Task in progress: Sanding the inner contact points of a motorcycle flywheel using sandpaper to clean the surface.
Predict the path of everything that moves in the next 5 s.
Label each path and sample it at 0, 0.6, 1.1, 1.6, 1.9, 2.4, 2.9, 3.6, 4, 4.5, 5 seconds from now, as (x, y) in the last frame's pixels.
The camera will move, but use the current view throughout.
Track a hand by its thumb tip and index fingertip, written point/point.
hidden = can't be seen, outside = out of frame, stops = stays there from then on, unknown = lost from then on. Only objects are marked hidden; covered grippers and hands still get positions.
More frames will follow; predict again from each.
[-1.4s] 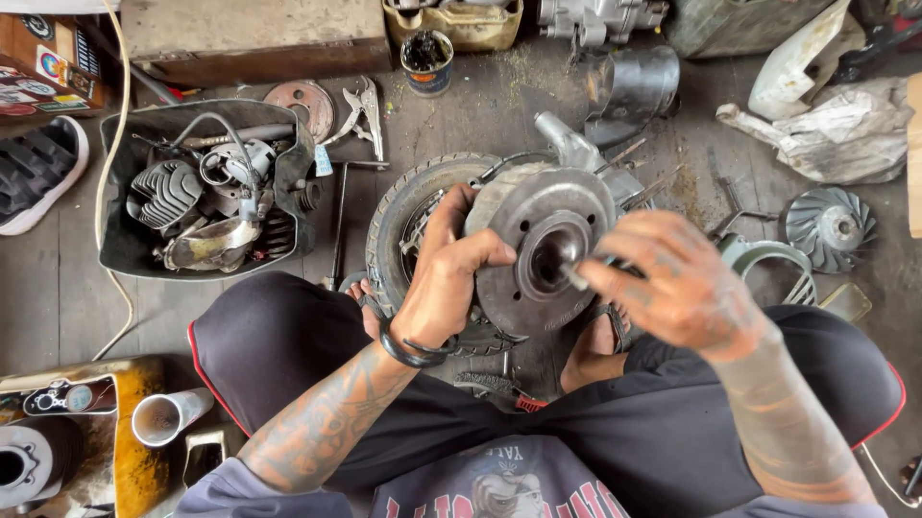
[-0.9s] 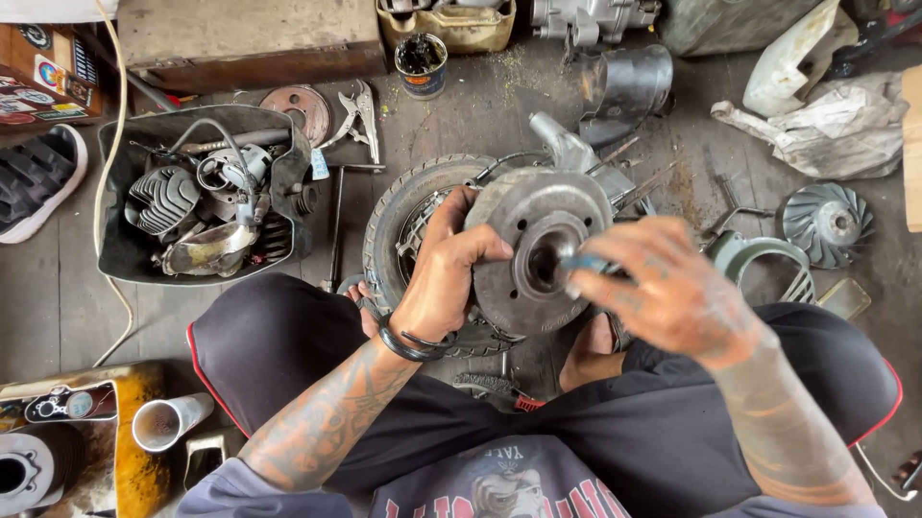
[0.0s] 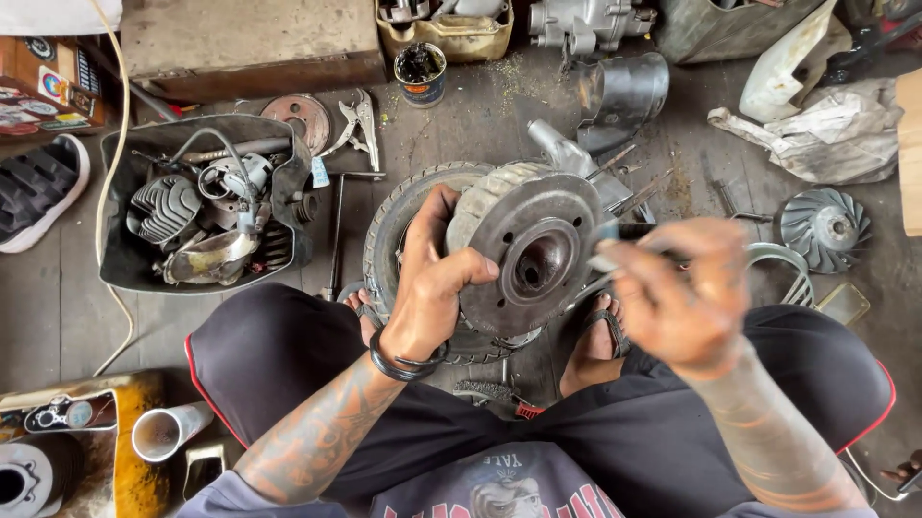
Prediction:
round finned metal flywheel: (524, 250) (516, 231) (514, 232) (511, 235) (512, 239) (518, 243) (513, 244) (504, 250) (500, 250) (504, 242) (511, 245)
small folded piece of sandpaper: (605, 250) (529, 249) (541, 249) (554, 249) (561, 250) (545, 254) (519, 262) (552, 288) (545, 291) (550, 291) (560, 245)
right hand: (616, 251)/(602, 247) (541, 256)/(534, 255) (525, 264)/(522, 261) (527, 271)/(523, 274) (574, 265)/(559, 259) (558, 271)/(538, 267) (541, 282)/(521, 288) (573, 300)/(555, 302) (574, 291)/(552, 301) (575, 288)/(554, 296) (582, 271)/(566, 274)

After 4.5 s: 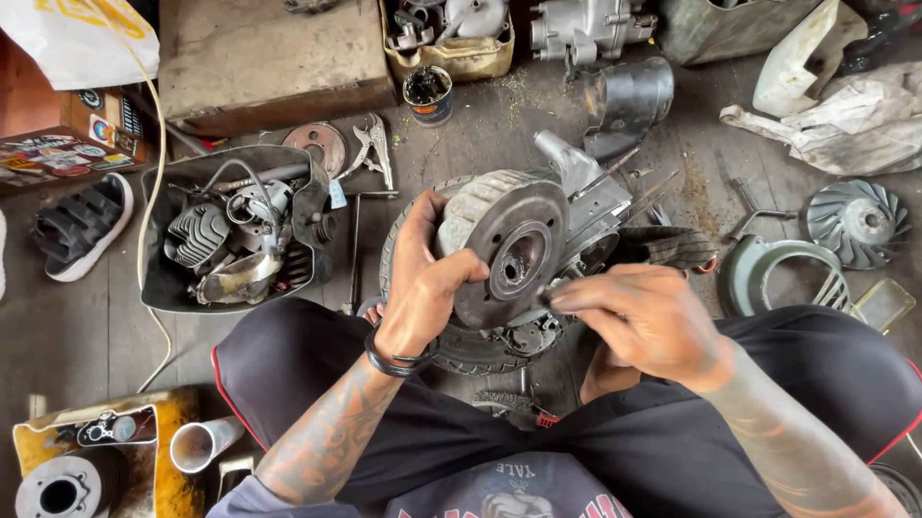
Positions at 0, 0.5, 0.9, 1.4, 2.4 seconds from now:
round finned metal flywheel: (504, 249) (510, 251) (506, 247) (511, 253) (525, 259)
small folded piece of sandpaper: (552, 295) (563, 249) (519, 296) (518, 298) (566, 228)
left hand: (488, 271)/(474, 223) (487, 269)/(478, 224) (466, 251)/(460, 215) (458, 251)/(455, 219) (464, 261)/(473, 225)
right hand: (577, 291)/(557, 300) (585, 275)/(570, 279) (567, 379)/(551, 312) (565, 334)/(545, 298) (583, 245)/(574, 250)

